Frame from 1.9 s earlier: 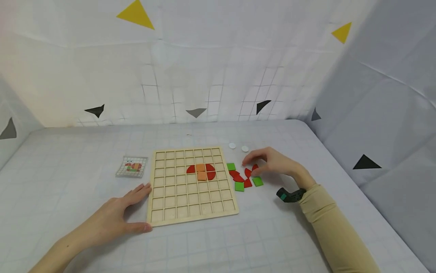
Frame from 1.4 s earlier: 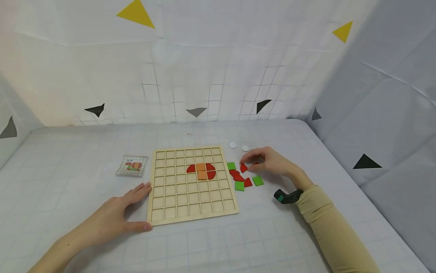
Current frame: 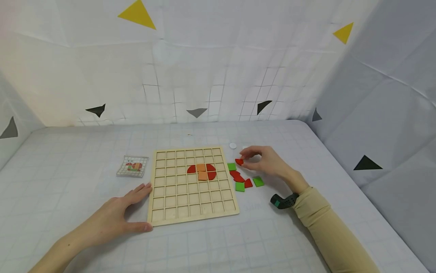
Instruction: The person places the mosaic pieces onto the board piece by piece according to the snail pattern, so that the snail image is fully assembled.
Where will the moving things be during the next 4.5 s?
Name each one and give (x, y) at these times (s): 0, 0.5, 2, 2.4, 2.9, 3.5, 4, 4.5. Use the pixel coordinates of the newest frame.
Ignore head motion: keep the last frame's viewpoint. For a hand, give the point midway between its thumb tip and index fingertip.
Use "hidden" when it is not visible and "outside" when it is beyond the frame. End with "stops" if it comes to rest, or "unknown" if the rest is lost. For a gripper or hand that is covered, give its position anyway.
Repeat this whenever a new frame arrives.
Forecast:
red quarter-circle tile: (239, 162) (213, 175) (193, 176) stops
right hand: (245, 161) (220, 173) (199, 175) (200, 176) (199, 177) (200, 177) (208, 173) (254, 163)

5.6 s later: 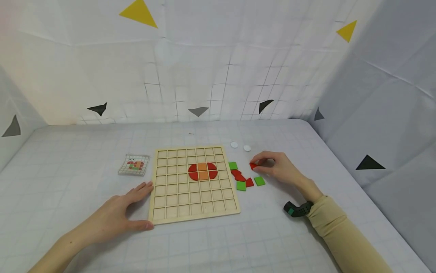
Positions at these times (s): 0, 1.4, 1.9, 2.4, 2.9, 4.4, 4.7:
red quarter-circle tile: (253, 165) (225, 174) (217, 182) (215, 183) stops
right hand: (258, 166) (229, 175) (220, 183) (219, 184) (220, 185) (241, 166) (240, 166)

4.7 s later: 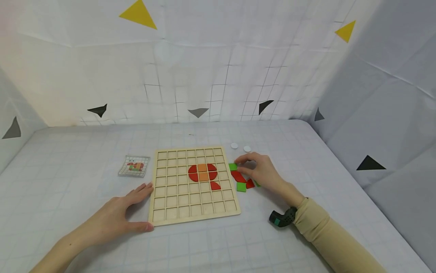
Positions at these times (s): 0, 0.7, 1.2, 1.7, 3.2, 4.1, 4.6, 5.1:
green square tile: (233, 167) (233, 166) (230, 166) (215, 180) (205, 186) stops
right hand: (240, 167) (241, 167) (238, 166) (223, 180) (215, 187) (215, 188) (217, 187) (253, 176)

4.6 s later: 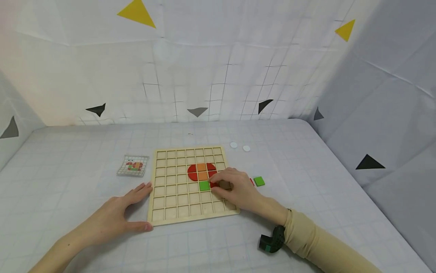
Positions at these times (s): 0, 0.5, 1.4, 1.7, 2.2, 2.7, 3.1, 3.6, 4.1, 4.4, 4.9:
green square tile: (259, 181) (259, 181) (257, 175) (256, 174) (256, 174) (253, 172) (239, 174) (210, 183) (198, 186) (195, 187) (193, 187)
right hand: (216, 186) (252, 175) (263, 175) (263, 174) (262, 174) (260, 172) (244, 174) (216, 184) (203, 187) stops

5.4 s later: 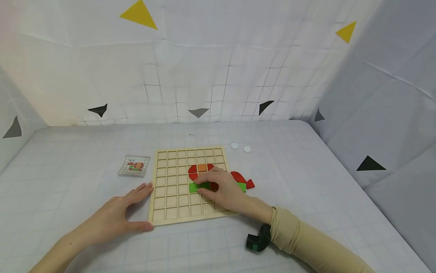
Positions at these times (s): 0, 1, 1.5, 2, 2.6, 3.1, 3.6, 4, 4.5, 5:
red quarter-circle tile: (236, 174) (236, 174) (236, 174) (235, 174) (233, 169) (232, 167) (233, 168) (233, 165) (231, 164) (231, 162)
right hand: (201, 188) (205, 185) (241, 169) (239, 176) (236, 169) (236, 165) stops

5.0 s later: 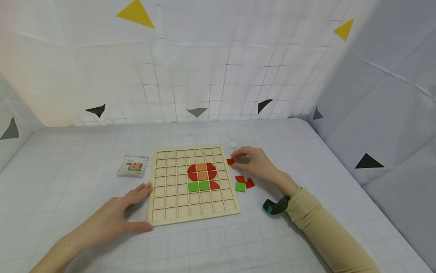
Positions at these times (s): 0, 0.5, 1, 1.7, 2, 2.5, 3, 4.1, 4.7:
red quarter-circle tile: (230, 162) (223, 160) (199, 182) (184, 187) stops
green square tile: (240, 187) (240, 187) (240, 187) (240, 187) (240, 187) (240, 187) (240, 187) (239, 181) (236, 175)
right hand: (236, 163) (229, 162) (204, 183) (189, 188) (190, 189) (189, 189) (192, 187) (243, 179) (244, 176)

